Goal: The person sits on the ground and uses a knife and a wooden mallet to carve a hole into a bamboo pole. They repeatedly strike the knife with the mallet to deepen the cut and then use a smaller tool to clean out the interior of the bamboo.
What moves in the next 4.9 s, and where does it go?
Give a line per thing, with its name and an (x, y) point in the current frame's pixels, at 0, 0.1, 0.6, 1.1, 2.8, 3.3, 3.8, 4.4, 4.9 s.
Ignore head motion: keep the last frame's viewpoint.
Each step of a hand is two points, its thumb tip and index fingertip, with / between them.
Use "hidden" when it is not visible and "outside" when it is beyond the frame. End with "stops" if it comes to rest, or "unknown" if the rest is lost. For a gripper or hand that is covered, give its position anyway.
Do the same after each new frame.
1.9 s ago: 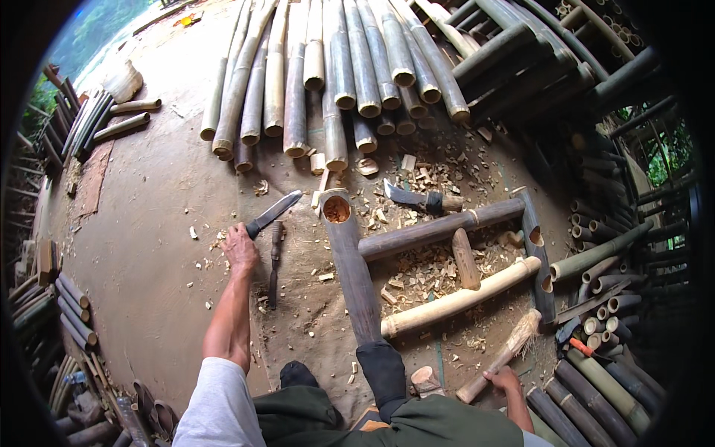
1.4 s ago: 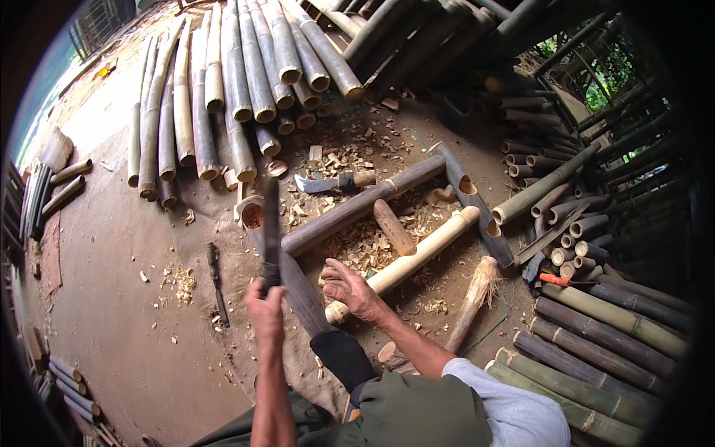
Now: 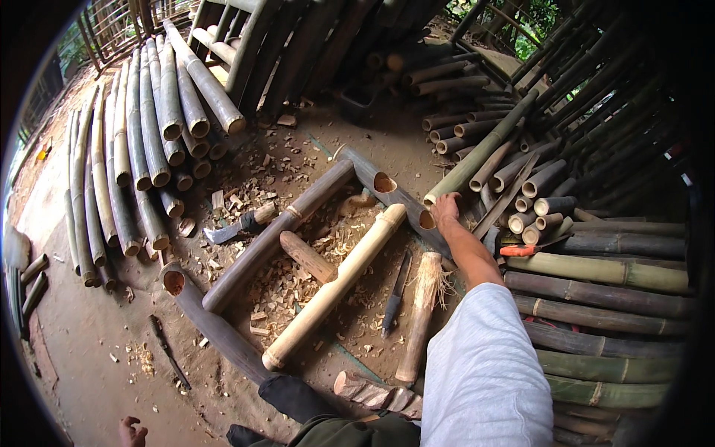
black-handled straight knife: (397, 292) (397, 292) (397, 292) (397, 292) (397, 292) (397, 292) (397, 292) (408, 316) (299, 283)
long green bamboo pole: (484, 149) (488, 147) (476, 153) (380, 249) outside (144, 197) (110, 276) (341, 219) (385, 294)
left hand: (141, 429)/(134, 421) (144, 426)/(137, 417) (221, 342)/(219, 329) (270, 326)/(279, 315) unknown
right hand: (441, 215)/(440, 206) (440, 212)/(440, 204) (425, 207)/(425, 206) (315, 348)/(294, 340) unknown

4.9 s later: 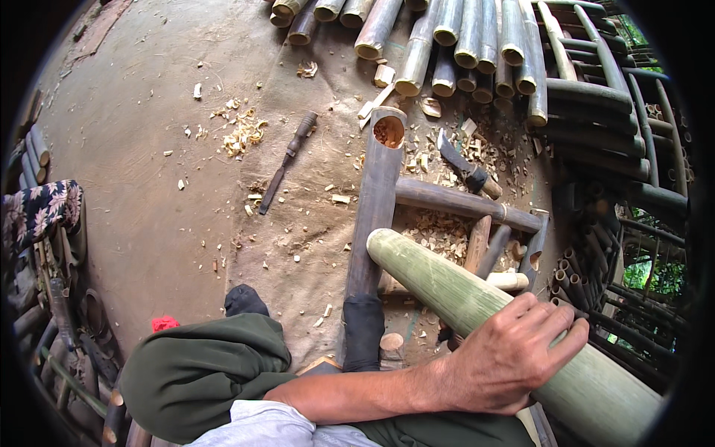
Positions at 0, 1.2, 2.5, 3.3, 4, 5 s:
black-handled straight knife: (483, 268) (403, 229) hidden hidden (570, 114) (516, 241)
long green bamboo pole: (514, 335) (505, 337) (506, 326) (617, 299) (491, 115) (469, 48)
left hand: (540, 370)/(574, 323) (525, 380)/(570, 317) (537, 373)/(572, 308) (391, 268)/(395, 229) (363, 384)/(350, 330) (468, 193)/(465, 126)
right hand: (448, 268)/(436, 263) (415, 267)/(402, 244) (542, 285)/(525, 245) (664, 354)/(679, 299) (519, 90)/(487, 81) (506, 218)/(494, 203)

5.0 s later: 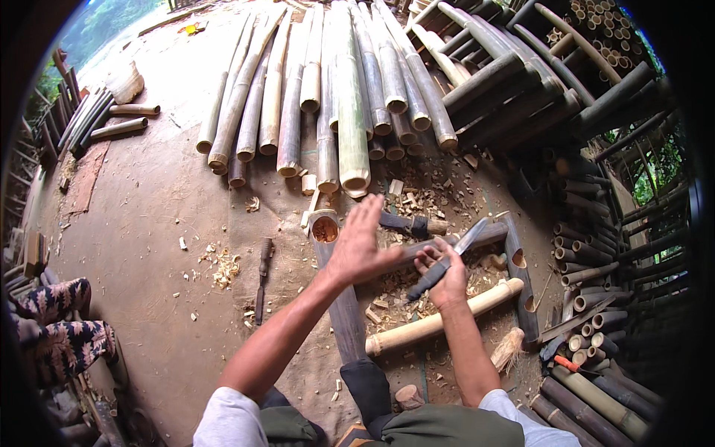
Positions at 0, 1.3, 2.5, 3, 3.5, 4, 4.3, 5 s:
black-handled straight knife: (449, 259) (306, 302) (308, 305) (308, 303) (312, 303) (311, 302) (310, 303) (310, 290)
frayed wooden mallet: (502, 355) (481, 348) (338, 303) (342, 296) (336, 288) (340, 274) (333, 252) (333, 293)
left hand: (390, 245)/(363, 194) (299, 310)/(278, 312) (300, 313)/(281, 313) (299, 313)/(281, 311) (304, 314)/(281, 312) (307, 312)/(283, 308) (306, 314)/(282, 311) (308, 301)/(284, 299)
right hand: (446, 242)/(431, 236) (490, 344)/(488, 343) (419, 335)/(418, 293) (379, 308)/(377, 278) (374, 301)/(373, 268) (373, 290)/(377, 256) (371, 278)/(386, 241) (398, 293)/(394, 227)

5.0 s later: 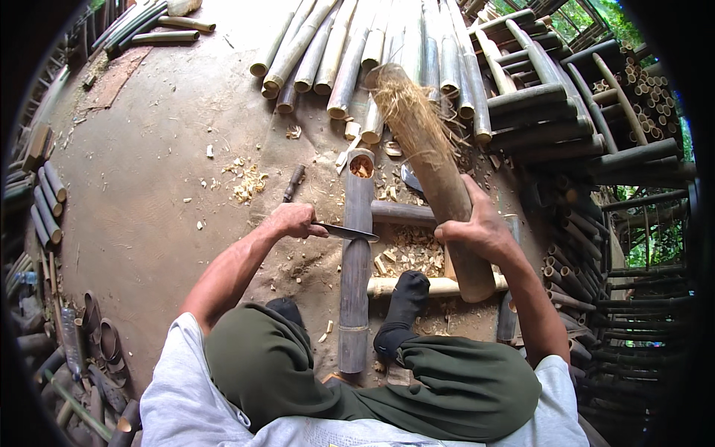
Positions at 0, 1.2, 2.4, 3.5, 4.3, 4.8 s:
black-handled straight knife: (331, 229) (323, 277) stops
frayed wooden mallet: (439, 179) (446, 234) (416, 247) (382, 309) (389, 279) (385, 289)
left hand: (327, 238)/(302, 232) (302, 279)/(296, 268) (296, 281)/(291, 276) (291, 274)/(289, 272) stops
right hand: (440, 231)/(445, 181) (442, 262)/(443, 252) (425, 284)/(426, 254) (409, 297)/(402, 284) (414, 278)/(411, 264) (409, 273)/(403, 260)

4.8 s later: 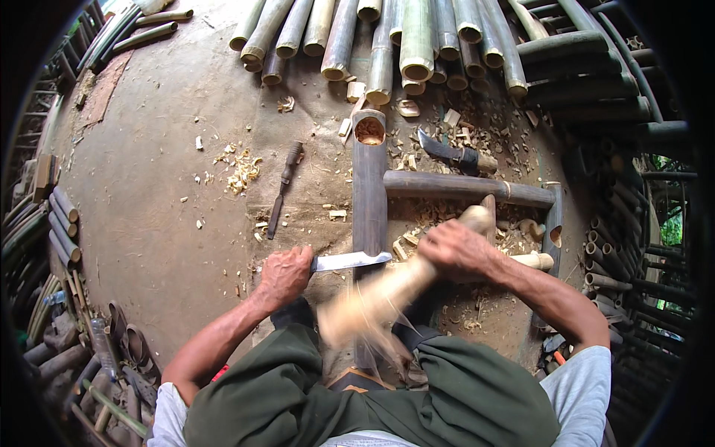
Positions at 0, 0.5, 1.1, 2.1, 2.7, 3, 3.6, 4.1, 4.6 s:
black-handled straight knife: (333, 263) (330, 262) (364, 311) (333, 216) (340, 212) (335, 214) (340, 212) (354, 187) (332, 265)
frayed wooden mallet: (404, 283) (386, 320) (481, 181) (463, 160) (396, 205) (508, 94) (388, 204) (469, 177) (445, 221)
left hand: (305, 263)/(301, 260) (302, 259)/(301, 257) (341, 331)/(330, 319) (325, 224)/(306, 220) (333, 222)/(310, 215) (329, 223)/(303, 216) (337, 224)/(310, 216) (334, 176)/(314, 183) (312, 280)/(305, 261)
right hand: (433, 262)/(425, 248) (420, 292)/(413, 283) (487, 237)/(488, 197) (441, 237)/(471, 183) (414, 247)/(422, 215) (472, 149)/(492, 99) (402, 246)/(412, 216) (467, 235)/(467, 202) (444, 268)/(455, 226)

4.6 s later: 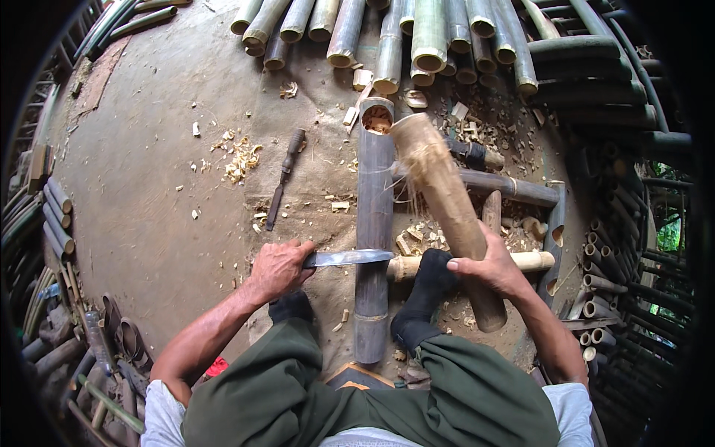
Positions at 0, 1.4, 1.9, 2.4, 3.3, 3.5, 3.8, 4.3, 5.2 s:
black-handled straight knife: (332, 258) (329, 253) (330, 249) (329, 179) (319, 204) (320, 203) (322, 205) (325, 203) (323, 237)
frayed wooden mallet: (452, 218) (385, 322) (415, 249) (448, 197) (420, 189) (402, 219) (433, 148) (427, 153) (426, 198)
left hand: (311, 273)/(304, 254) (300, 254)/(295, 253) (304, 248)/(299, 243) (321, 200)/(317, 199) (311, 213)/(287, 209) (313, 212)/(288, 209) (315, 213)/(288, 210) (320, 215)/(290, 217) (302, 241)/(296, 227)
right hand: (450, 266)/(462, 222) (419, 288)/(413, 276) (438, 245)/(434, 230) (453, 258)/(467, 218) (421, 254)/(436, 200) (417, 258)/(428, 220) (408, 218)/(428, 179) (402, 221)/(422, 179) (430, 247)/(435, 204)

